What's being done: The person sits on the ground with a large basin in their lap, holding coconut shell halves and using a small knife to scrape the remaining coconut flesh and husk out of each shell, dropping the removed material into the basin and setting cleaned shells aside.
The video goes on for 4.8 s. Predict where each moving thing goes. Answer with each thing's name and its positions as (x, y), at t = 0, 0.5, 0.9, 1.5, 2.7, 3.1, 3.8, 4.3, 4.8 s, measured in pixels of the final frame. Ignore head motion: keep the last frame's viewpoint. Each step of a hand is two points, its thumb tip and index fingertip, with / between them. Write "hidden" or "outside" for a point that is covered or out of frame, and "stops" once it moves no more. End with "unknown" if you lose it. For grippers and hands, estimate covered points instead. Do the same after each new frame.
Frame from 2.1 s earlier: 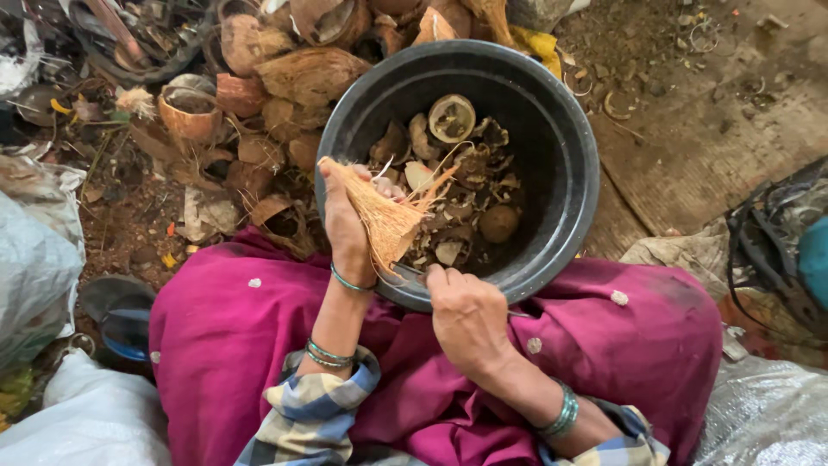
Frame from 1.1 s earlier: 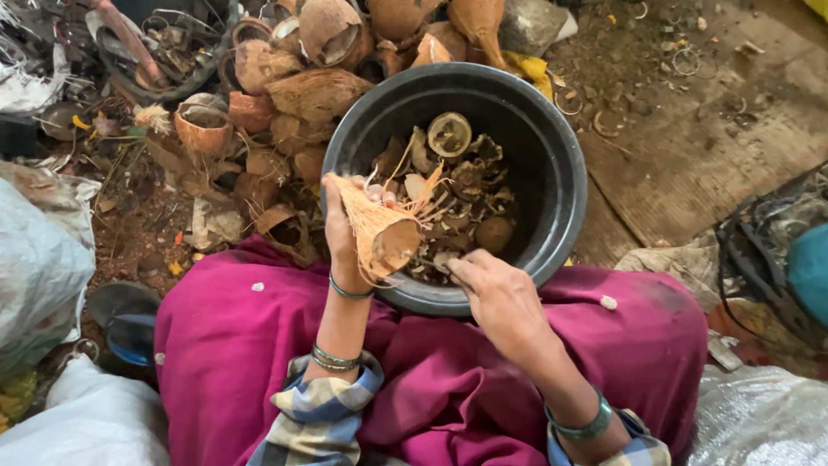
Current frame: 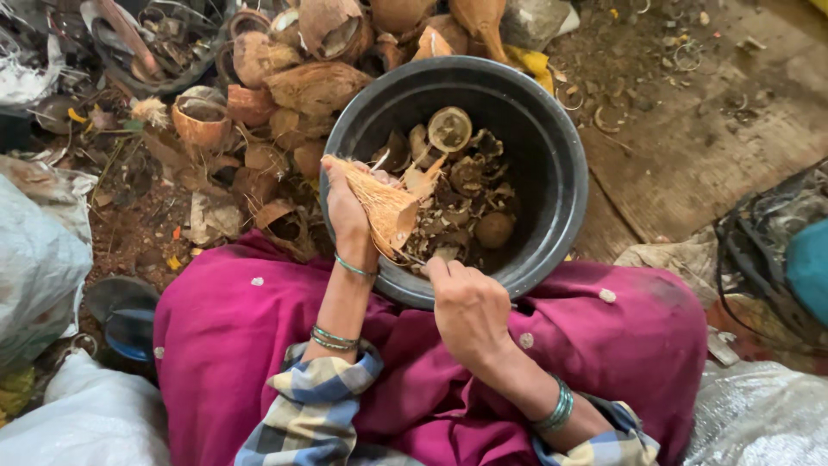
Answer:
cone-shaped fibrous coconut shell: (383, 208) (381, 209) (394, 230) (389, 214) (400, 214) (399, 219) (394, 224) (397, 231) (388, 208)
small metal knife: (413, 260) (427, 239) (422, 287) (410, 266) (432, 265) (431, 274) (428, 276) (411, 289) (412, 256)
left hand: (321, 163)/(363, 171) (329, 162)/(365, 170) (363, 165)/(396, 186) (336, 161)/(374, 174) (370, 173)/(392, 169) (378, 170)/(401, 165) (377, 173)/(396, 180) (387, 178)/(405, 185) (356, 172)/(379, 174)
right hand: (441, 278)/(436, 276) (450, 255)/(461, 260) (459, 304)/(450, 297) (436, 285)/(431, 283) (468, 282)/(450, 263) (459, 288)/(455, 281) (459, 293)/(448, 278) (441, 312)/(440, 282) (447, 274)/(441, 273)

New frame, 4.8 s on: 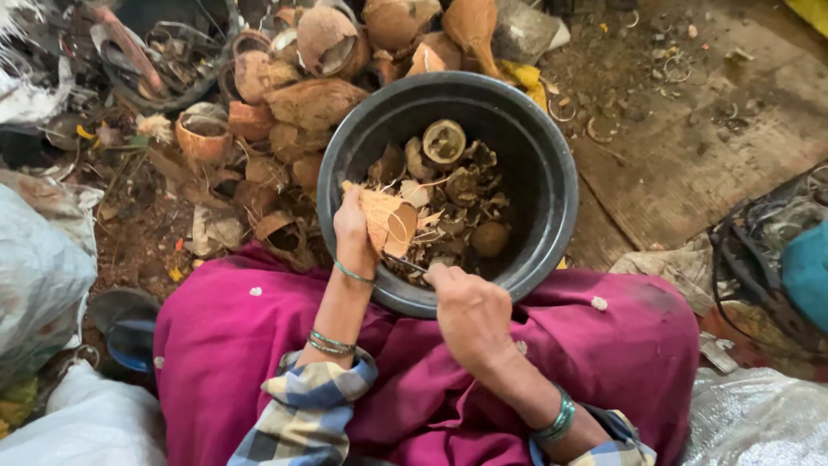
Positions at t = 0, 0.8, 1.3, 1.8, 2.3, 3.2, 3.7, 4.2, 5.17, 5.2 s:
cone-shaped fibrous coconut shell: (387, 219) (393, 234) (397, 238) (390, 221) (393, 217) (392, 232) (392, 213) (390, 220) stops
small metal knife: (409, 265) (419, 282) (406, 280) (413, 261) (419, 257) (404, 276) (420, 255) (443, 242) (514, 255) (513, 259)
left hand: (355, 184)/(378, 186) (380, 189)/(404, 188) (381, 194)/(400, 201) (357, 187)/(378, 190) (357, 183)/(375, 186) (367, 194)/(384, 198) (355, 175)/(369, 172) (356, 177)/(381, 173) (332, 184)/(363, 175) (332, 184)/(362, 176)
right hand: (443, 283)/(437, 282) (442, 295)/(443, 292) (420, 295)/(436, 300) (430, 272)/(437, 275) (439, 266)/(444, 272) (435, 298)/(434, 297) (433, 262)/(445, 273) (466, 259)/(467, 249) (525, 260)/(535, 254) (528, 263)/(539, 255)

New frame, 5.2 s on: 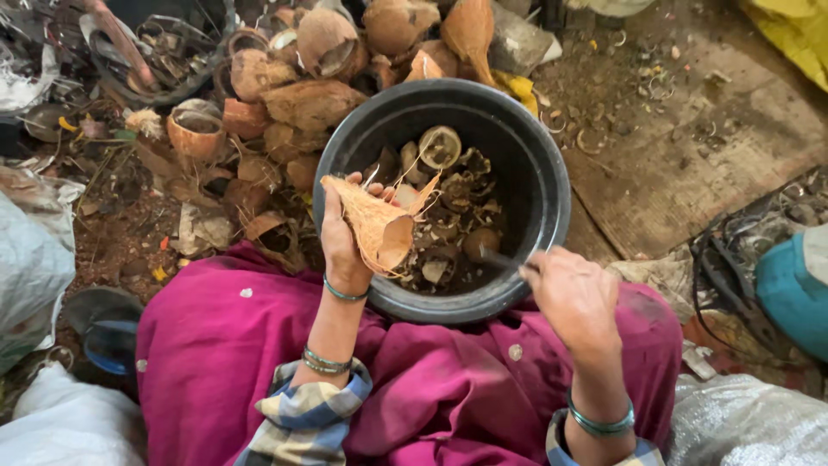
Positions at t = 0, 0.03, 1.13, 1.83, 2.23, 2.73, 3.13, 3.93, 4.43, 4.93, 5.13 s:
cone-shaped fibrous coconut shell: (376, 225) (378, 226) (385, 249) (375, 226) (381, 226) (371, 240) (379, 244) (377, 220) (382, 222) (379, 236) (384, 238)
small metal knife: (505, 261) (503, 266) (399, 301) (406, 271) (420, 259) (408, 293) (396, 292) (410, 265) (426, 255) (413, 272) (410, 284)
left hand: (325, 186)/(356, 178) (325, 186)/(356, 179) (356, 186)/(382, 204) (322, 183)/(350, 190) (323, 188)/(353, 193) (318, 185)/(351, 198) (337, 183)/(366, 200) (323, 179)/(355, 187) (331, 183)/(355, 190) (341, 180)/(370, 194) (348, 180)/(378, 197)
right hand: (515, 267)/(525, 261) (519, 270)/(529, 262) (420, 316)/(429, 311) (416, 282)/(429, 288) (433, 276)/(438, 276) (439, 311)/(427, 294) (429, 324)/(421, 291) (431, 280)/(428, 278) (441, 268)/(450, 274) (441, 287)/(444, 286) (438, 298)/(442, 294)

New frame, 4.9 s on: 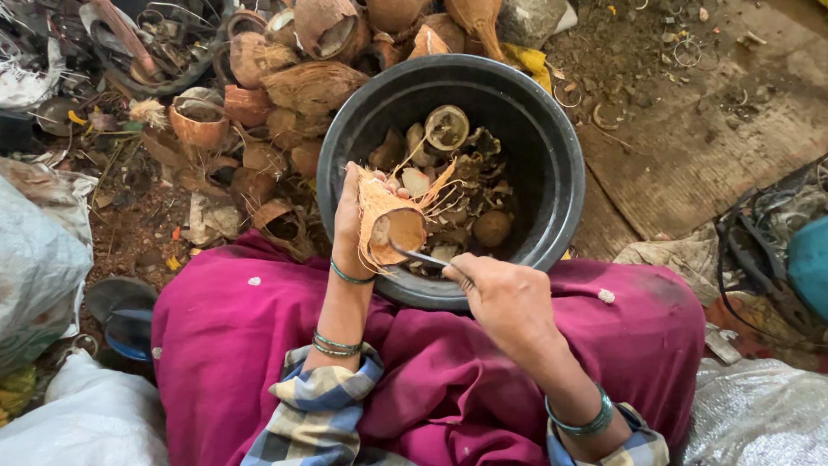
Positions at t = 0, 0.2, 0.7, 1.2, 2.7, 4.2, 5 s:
cone-shaped fibrous coconut shell: (388, 221) (393, 223) (408, 206) (393, 221) (394, 221) (408, 205) (409, 195)
small metal knife: (422, 258) (420, 269) (442, 235) (421, 260) (426, 255) (451, 243) (483, 202)
left hand: (347, 165)/(377, 179) (355, 164)/(386, 181) (380, 172)/(411, 177) (376, 181)/(400, 186) (379, 172)/(399, 175) (365, 173)/(361, 159) (367, 164)/(392, 160)
right hand: (450, 272)/(454, 270) (448, 283)/(452, 279) (476, 263)/(463, 238) (443, 282)/(434, 264) (452, 269)/(451, 263) (468, 254)/(464, 247) (509, 220)/(510, 207)

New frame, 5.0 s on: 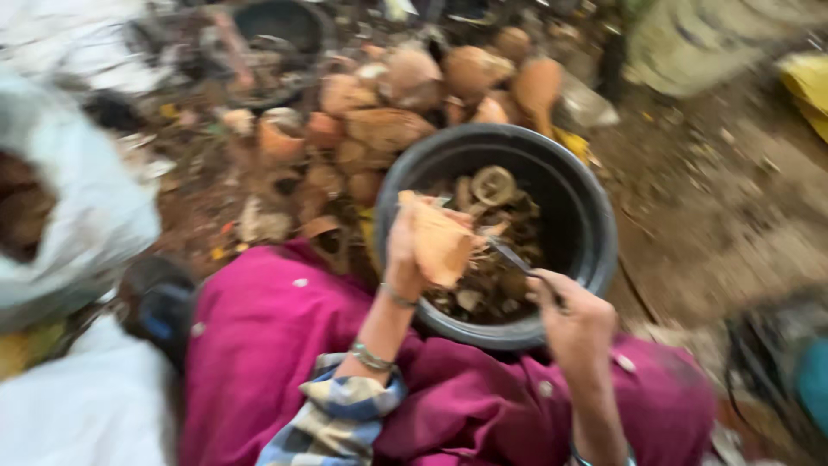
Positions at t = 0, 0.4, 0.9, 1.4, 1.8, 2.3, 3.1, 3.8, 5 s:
cone-shaped fibrous coconut shell: (437, 241) (460, 234) outside outside hidden hidden hidden hidden hidden
small metal knife: (514, 259) (536, 233) (522, 242) (513, 254) (500, 273) (506, 271) (502, 264) (502, 253) (549, 240)
round orange coconut shell with tuft: (279, 135) (279, 135) (279, 135) (279, 135) (279, 135) (279, 149) (286, 148) (280, 164) (500, 267)
left hand: (410, 205)/(432, 206) (443, 218)/(447, 196) outside (305, 168)/(276, 136) (311, 165)/(276, 124) (311, 164)/(282, 151) (322, 165)/(263, 118) (277, 170)/(260, 140) (446, 234)/(488, 217)
right hand: (535, 280)/(538, 269) (554, 255)/(560, 245) (541, 264)/(547, 252) (531, 273)/(537, 262) (520, 291)/(527, 280) (525, 289)/(532, 279) (520, 280)/(528, 272) (506, 276)/(516, 266) (528, 269)/(523, 256)

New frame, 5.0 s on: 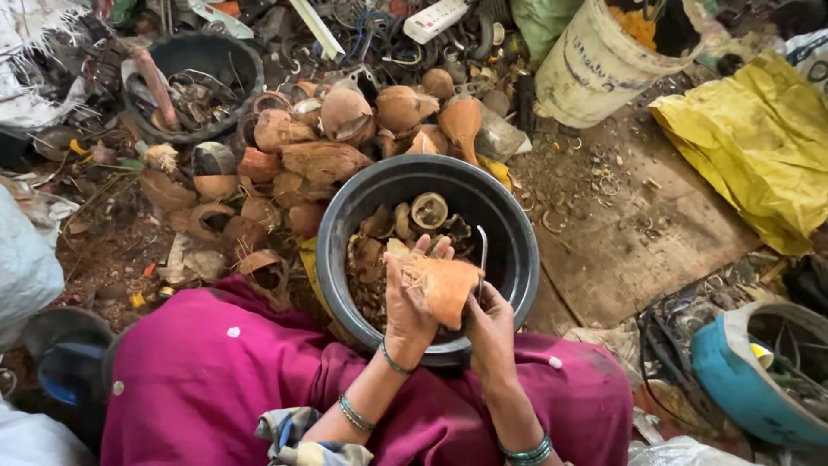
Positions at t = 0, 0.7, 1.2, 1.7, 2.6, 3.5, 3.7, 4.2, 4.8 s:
small metal knife: (483, 259) (429, 301) (426, 329) (409, 311) (407, 313) (424, 314) (426, 314) (432, 304) (416, 314)
round orange coconut shell with tuft: (440, 287) (388, 269) (401, 293) (395, 273) (391, 277) (405, 279) (408, 279) (397, 271) (383, 271)
left hand: (387, 259)/(426, 241) (375, 238)/(410, 241) (401, 252)/(410, 264) (377, 240)/(397, 246) (371, 240)/(395, 249) (381, 247)/(399, 250) (384, 250)/(400, 250) (374, 242)/(388, 244) (356, 237)/(377, 243)
right hand: (467, 288)/(461, 276) (459, 320)/(454, 303) (442, 345)/(434, 331) (428, 328)/(425, 326) (423, 326)/(421, 315) (423, 316)/(423, 306) (422, 315)/(421, 316) (447, 319)/(444, 306) (439, 334)/(441, 320)

